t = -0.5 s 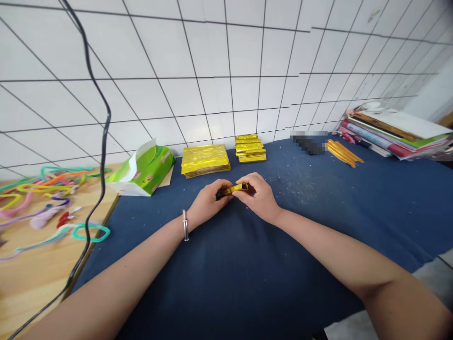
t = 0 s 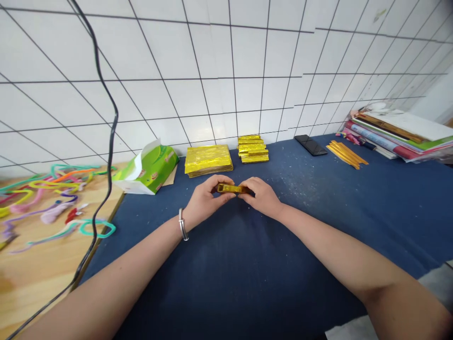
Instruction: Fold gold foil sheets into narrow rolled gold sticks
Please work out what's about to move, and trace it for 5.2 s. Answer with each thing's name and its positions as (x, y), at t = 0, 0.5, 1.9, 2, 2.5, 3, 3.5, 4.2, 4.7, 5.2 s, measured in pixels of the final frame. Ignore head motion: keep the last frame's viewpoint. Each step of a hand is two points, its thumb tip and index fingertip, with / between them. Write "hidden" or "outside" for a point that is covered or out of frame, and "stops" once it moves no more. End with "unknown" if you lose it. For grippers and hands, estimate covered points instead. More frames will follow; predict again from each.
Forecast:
narrow rolled gold foil stick: (232, 189) (237, 194) (232, 193) (231, 192) (249, 173) (252, 145) (249, 149) hidden hidden hidden
left hand: (233, 195)/(232, 184) (238, 201)/(240, 192) (222, 196)/(226, 194) (219, 192)/(223, 191) (220, 184)/(224, 174) (228, 191)/(235, 186) (228, 191)/(235, 191) (225, 188)/(233, 187) (223, 188)/(231, 187) (220, 186)/(228, 183)
right hand: (242, 195)/(240, 189) (241, 200)/(238, 195) (242, 197)/(238, 191) (243, 196)/(238, 189) (262, 176)/(256, 169) (270, 149)/(260, 140) (263, 151)/(257, 148) (212, 159)/(212, 153) (214, 162)/(217, 161) (218, 161)/(218, 163)

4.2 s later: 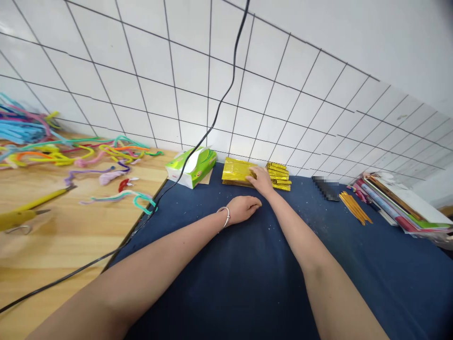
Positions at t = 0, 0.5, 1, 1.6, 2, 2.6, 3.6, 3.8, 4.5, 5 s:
gold foil sheet with tan paper backing: (239, 170) (239, 168) (240, 171) (241, 170) (239, 171) (240, 172) (247, 199) (242, 213) (248, 215) (245, 216)
left hand: (257, 206)/(262, 207) (256, 206)/(261, 206) (254, 203)/(259, 203) (255, 206)/(260, 206) (256, 208)/(260, 208) (255, 207)/(260, 208) (246, 186)/(244, 185) (240, 196)/(232, 196) (251, 225)/(257, 210) (244, 208)/(249, 197)
right hand: (248, 177)/(248, 171) (247, 179)/(249, 179) (251, 179)/(249, 180) (255, 177)/(252, 177) (249, 180)/(247, 177) (259, 175)/(255, 176) (264, 182)/(262, 186) (267, 180)/(268, 183) (269, 184)/(266, 182) (277, 231)/(264, 218)

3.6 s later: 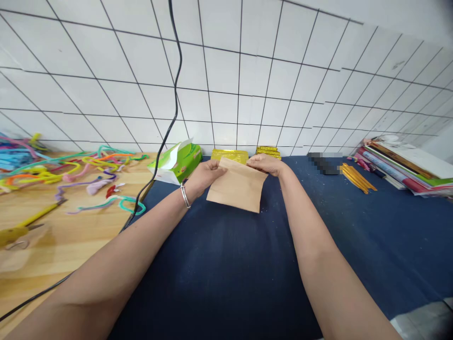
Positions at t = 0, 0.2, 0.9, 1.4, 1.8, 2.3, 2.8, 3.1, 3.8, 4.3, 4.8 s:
gold foil sheet with tan paper backing: (237, 186) (235, 201) (241, 203) (237, 207) (235, 204) (235, 202) (234, 198) (232, 201) (234, 207) stops
left hand: (227, 171)/(228, 171) (226, 183)/(218, 185) (241, 210)/(247, 195) (230, 194)/(236, 183) (204, 202)/(220, 198) (205, 206)/(220, 198) (206, 208)/(222, 198) (213, 210)/(222, 204) (223, 227)/(232, 215) (224, 206)/(220, 207) (224, 210)/(221, 208)
right hand: (247, 164)/(248, 169) (252, 162)/(254, 166) (248, 164)/(247, 164) (268, 212)/(253, 200) (261, 218)/(252, 215) (259, 218)/(247, 215) (262, 214)/(251, 211) (260, 215)/(250, 214) (261, 214)/(257, 213) (257, 209)/(260, 215) (256, 211)/(257, 211)

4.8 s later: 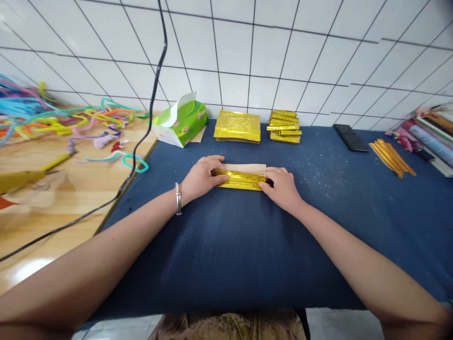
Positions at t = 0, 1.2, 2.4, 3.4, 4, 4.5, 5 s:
gold foil sheet with tan paper backing: (241, 178) (240, 178) (243, 181) (236, 172) (230, 173) stops
left hand: (228, 177)/(224, 174) (223, 167)/(220, 165) (223, 165)/(223, 167) (222, 173)/(233, 172) (218, 187)/(240, 184) (219, 192)/(233, 185) (221, 179)/(230, 168)
right hand: (263, 183)/(264, 182) (267, 180)/(267, 183) (269, 177)/(270, 184) (254, 169)/(257, 171) (257, 167)/(256, 165) (218, 203)/(230, 173) (220, 202)/(234, 176)

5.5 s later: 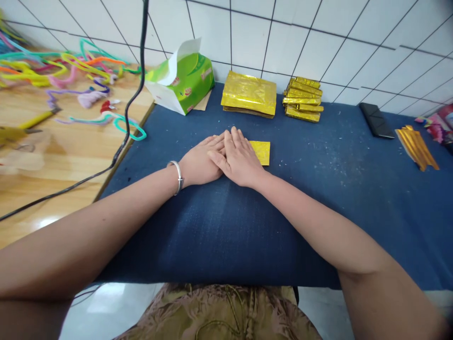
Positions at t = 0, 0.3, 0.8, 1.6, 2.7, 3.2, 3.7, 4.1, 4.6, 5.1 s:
left hand: (228, 165)/(237, 144) (229, 162)/(237, 141) (227, 156)/(231, 137) (225, 150)/(230, 132) (220, 153)/(227, 130) (220, 152)/(222, 149) (212, 151)/(218, 155) (214, 152)/(219, 156) (210, 157)/(219, 163) (217, 152)/(216, 160)
right hand: (209, 152)/(226, 132) (221, 159)/(239, 138) (239, 170)/(252, 146) (261, 159)/(259, 146) (262, 162)/(265, 136) (264, 163)/(271, 131) (264, 163)/(269, 131) (268, 159)/(262, 155) (268, 166)/(260, 166) (265, 158)/(266, 166)

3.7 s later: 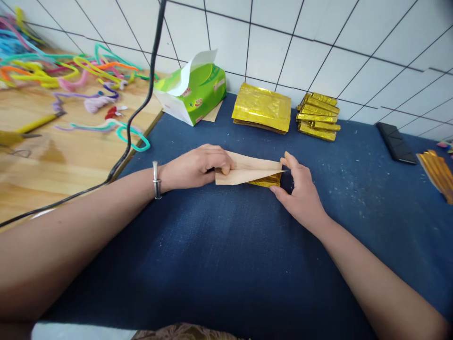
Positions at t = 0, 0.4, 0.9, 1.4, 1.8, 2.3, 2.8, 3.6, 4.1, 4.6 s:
left hand: (219, 170)/(225, 176) (221, 172)/(226, 177) (216, 179)/(225, 185) (225, 174)/(223, 181) (226, 174)/(220, 176) (225, 173)/(220, 172) (231, 191)/(240, 188) (233, 202)/(254, 190) (236, 203)/(255, 191) (230, 203)/(248, 191)
right hand: (276, 187)/(284, 153) (280, 184)/(275, 180) (280, 193)/(272, 191) (278, 183)/(278, 191) (274, 180)/(283, 191) (274, 180)/(284, 191) (273, 181)/(285, 190) (274, 179)/(285, 191) (271, 190)/(274, 179) (251, 218)/(254, 190)

